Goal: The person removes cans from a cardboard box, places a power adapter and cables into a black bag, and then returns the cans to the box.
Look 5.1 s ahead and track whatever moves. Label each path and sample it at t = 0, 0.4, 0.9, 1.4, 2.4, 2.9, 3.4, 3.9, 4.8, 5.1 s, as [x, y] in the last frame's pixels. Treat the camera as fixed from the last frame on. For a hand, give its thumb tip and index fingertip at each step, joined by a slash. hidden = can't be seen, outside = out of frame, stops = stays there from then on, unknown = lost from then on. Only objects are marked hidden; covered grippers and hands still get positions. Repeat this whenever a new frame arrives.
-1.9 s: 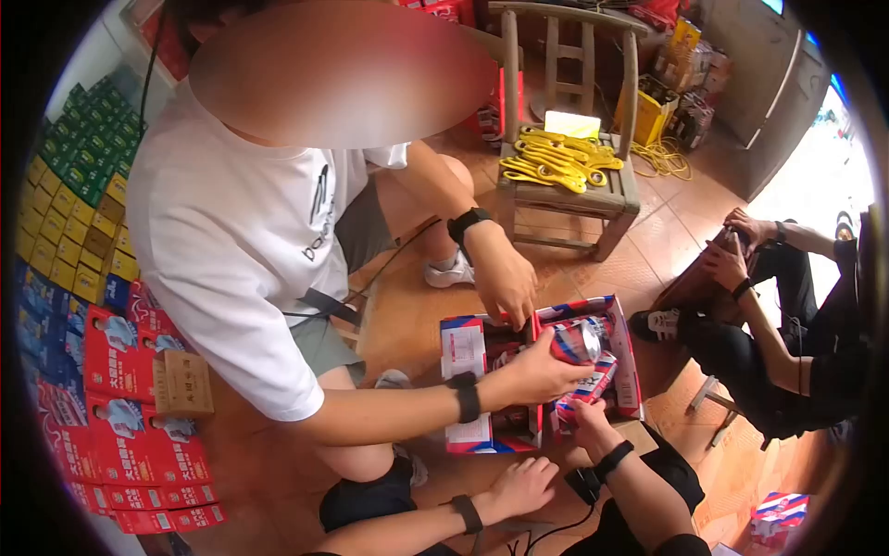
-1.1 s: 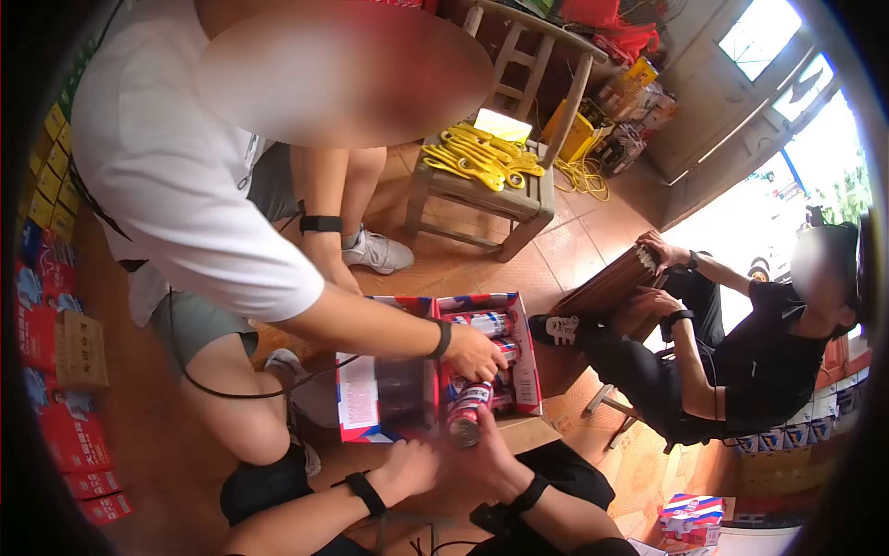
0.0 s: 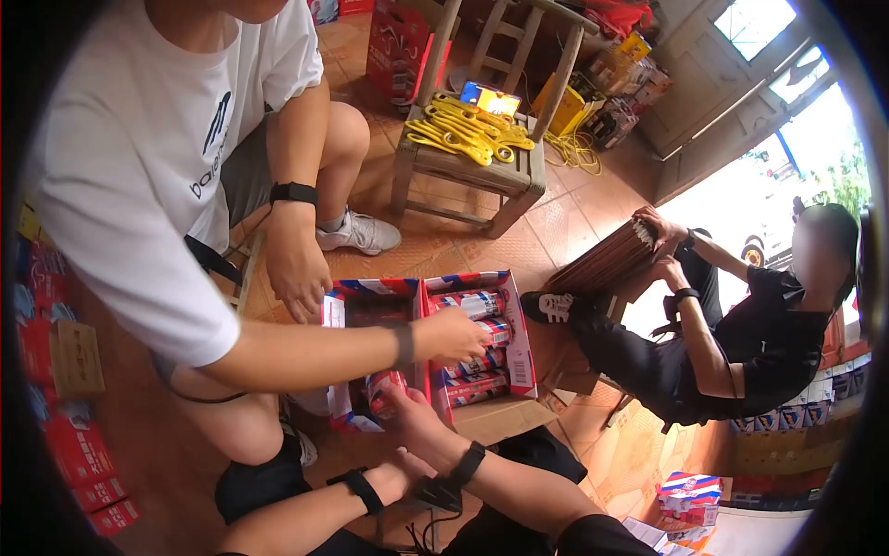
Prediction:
left hand: [430, 472]/[436, 466] [424, 474]/[431, 468] [425, 501]/[427, 491] [423, 503]/[425, 489] [445, 448]/[442, 436] [456, 464]/[471, 437] [454, 473]/[456, 454] [437, 475]/[439, 464] [420, 479]/[420, 466] [422, 474]/[423, 469]
right hand: [385, 383]/[384, 390] [390, 376]/[387, 386] [389, 373]/[381, 386] [394, 375]/[391, 383] [470, 369]/[477, 351] [495, 421]/[496, 410] [480, 411]/[477, 395] [470, 394]/[460, 382] [490, 377]/[495, 363] [489, 373]/[495, 353]

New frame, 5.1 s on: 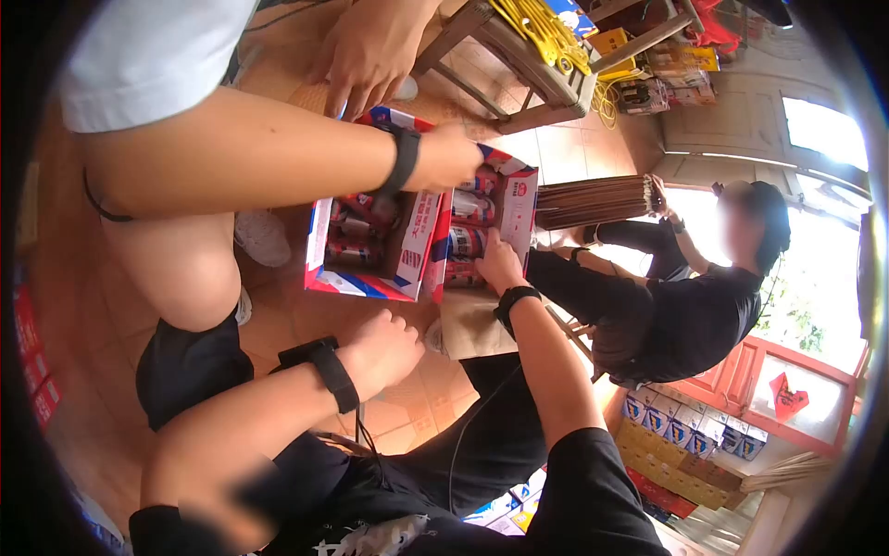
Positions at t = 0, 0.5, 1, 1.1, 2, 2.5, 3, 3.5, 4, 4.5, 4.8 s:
red, white and blue drink can: [467, 242] [487, 241] [494, 246] [495, 246] [492, 251] [484, 243] [529, 261] [520, 276] [433, 250] [396, 244] [405, 258]
left hand: [401, 357]/[401, 351] [391, 365]/[395, 346] [402, 366]/[398, 348] [397, 362]/[403, 344] [400, 369]/[408, 346] [403, 354]/[412, 327] [405, 349]/[413, 324] [458, 314]/[462, 244] [429, 286]/[420, 266] [398, 241]/[391, 250] [397, 234]/[401, 251]
right hand: [480, 260]/[492, 242] [435, 240]/[435, 224] [438, 229]/[438, 216] [438, 231]/[438, 221] [436, 260]/[436, 225] [441, 251]/[440, 229] [513, 281]/[529, 247] [539, 276]/[537, 237] [482, 257]/[493, 234] [468, 276]/[476, 263] [472, 277]/[480, 260]

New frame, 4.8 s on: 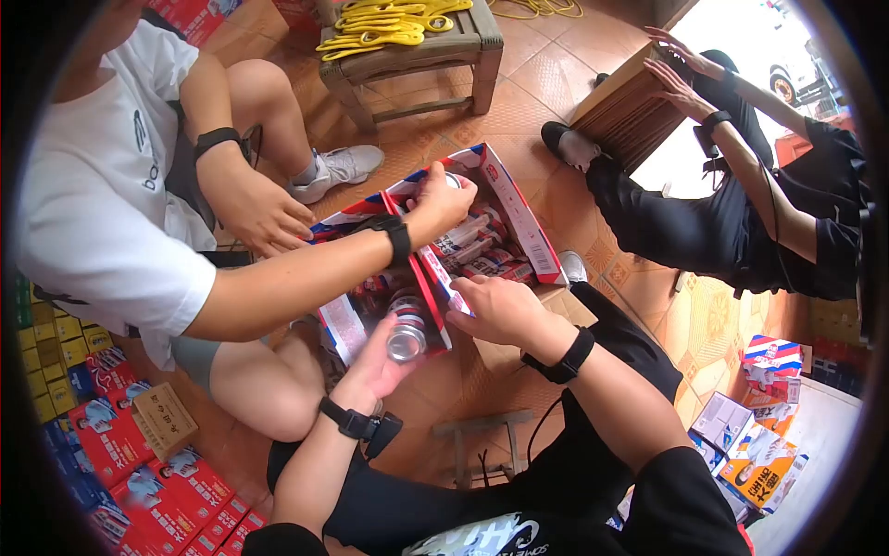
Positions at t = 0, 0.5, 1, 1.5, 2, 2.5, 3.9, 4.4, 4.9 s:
red, white and blue drink can: [406, 327] [378, 319] [376, 311] stops
red, white and blue drink can: [489, 299] [489, 299] [489, 299] [493, 291] hidden hidden [475, 286] [458, 262] [475, 279]
left hand: [387, 312]/[409, 317] [359, 306]/[389, 312] [378, 311]/[404, 313] [464, 370]/[463, 363] [462, 395]/[459, 382] [451, 410]/[455, 401] [448, 413]/[454, 398] [447, 411]/[452, 397] [437, 421]/[440, 408]
right hand: [453, 317]/[464, 291] [454, 315]/[458, 286] [498, 275]/[508, 261] [518, 294]/[516, 270] [506, 274]/[506, 263] [510, 267]/[496, 250] [480, 260]/[472, 254] [453, 270]/[472, 221] [460, 281]/[492, 242]

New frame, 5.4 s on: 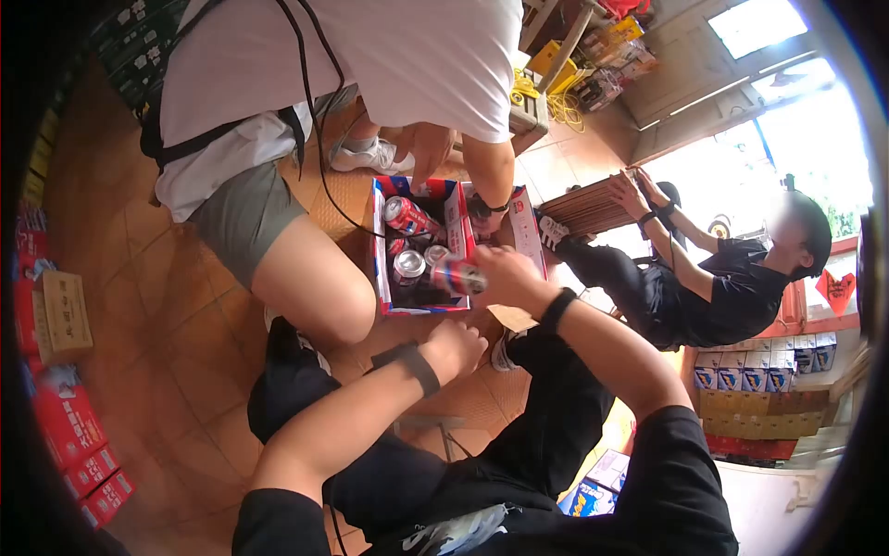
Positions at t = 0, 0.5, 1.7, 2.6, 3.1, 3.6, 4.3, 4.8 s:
red, white and blue drink can: [456, 277] [455, 258] [451, 264] hidden hidden hidden hidden hidden
left hand: [470, 358]/[471, 349] [471, 361]/[470, 353] [467, 337]/[474, 322] [625, 406]/[627, 397] [728, 429]/[724, 426] [676, 359]/[674, 362] [673, 417]/[665, 417] [389, 327]/[385, 325]
right hand: [478, 299]/[481, 259] [428, 285]/[431, 283] [494, 271]/[492, 274] [668, 374]/[672, 358] [675, 422]/[675, 418] [660, 383]/[661, 380] outside outside

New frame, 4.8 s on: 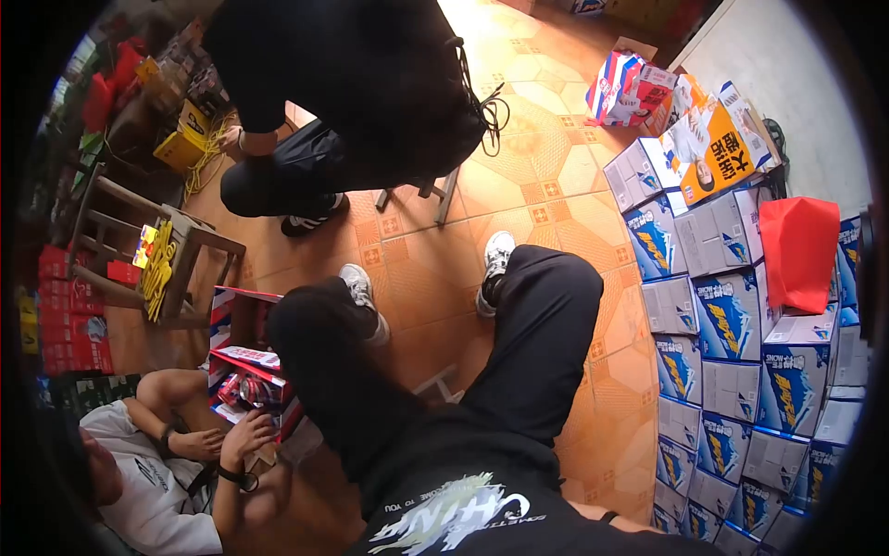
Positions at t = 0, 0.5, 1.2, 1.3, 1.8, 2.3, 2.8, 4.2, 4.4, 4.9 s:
black adapter box with looped cables: hidden hidden hidden hidden hidden hidden [462, 172] [486, 160] [493, 137] [494, 130]
left hand: [266, 460]/[267, 459] [251, 426]/[261, 416] [462, 185]/[465, 179] [461, 178]/[462, 171] [459, 176]/[457, 168] [462, 179]/[466, 177] [468, 165]/[467, 150] [486, 174]/[499, 137] [497, 152]/[502, 115] [503, 145]/[498, 108]
right hand: [550, 497]/[536, 502] [631, 244]/[635, 254] [490, 161]/[506, 142] [488, 153]/[498, 138] [488, 180]/[510, 163] [449, 196]/[454, 196] [464, 183]/[474, 174] [458, 188]/[466, 177] [459, 179]/[465, 176] [456, 189]/[461, 177]

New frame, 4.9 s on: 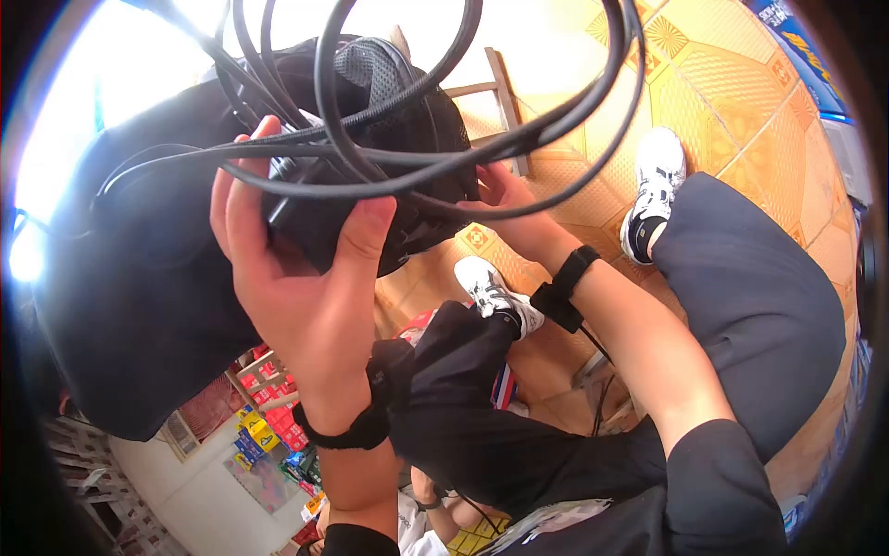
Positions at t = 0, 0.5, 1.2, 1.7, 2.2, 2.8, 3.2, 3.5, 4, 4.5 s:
black adapter box with looped cables: [317, 211] [324, 196] [319, 195] [371, 187] [366, 202] [319, 228] [387, 307] [418, 294] [448, 286] [478, 279]
dark gray power bank: hidden hidden hidden [460, 160] [452, 150] [507, 157] [579, 279] [590, 278] [565, 263] [572, 230]
left hand: [384, 199]/[272, 140] [385, 172]/[282, 121] [373, 164]/[280, 115] [428, 168]/[330, 113] [414, 181]/[318, 127] [332, 215]/[274, 153] [401, 304]/[340, 199] [427, 287]/[371, 197] [474, 284]/[415, 201] [503, 268]/[450, 203]
right hand: [458, 207]/[463, 151] [469, 203]/[465, 148] [470, 176]/[483, 141] [455, 167]/[470, 162] [429, 184]/[470, 150] [514, 239]/[511, 155] [533, 344]/[641, 270] [534, 339]/[645, 278] [530, 326]/[623, 263] [548, 283]/[591, 233]

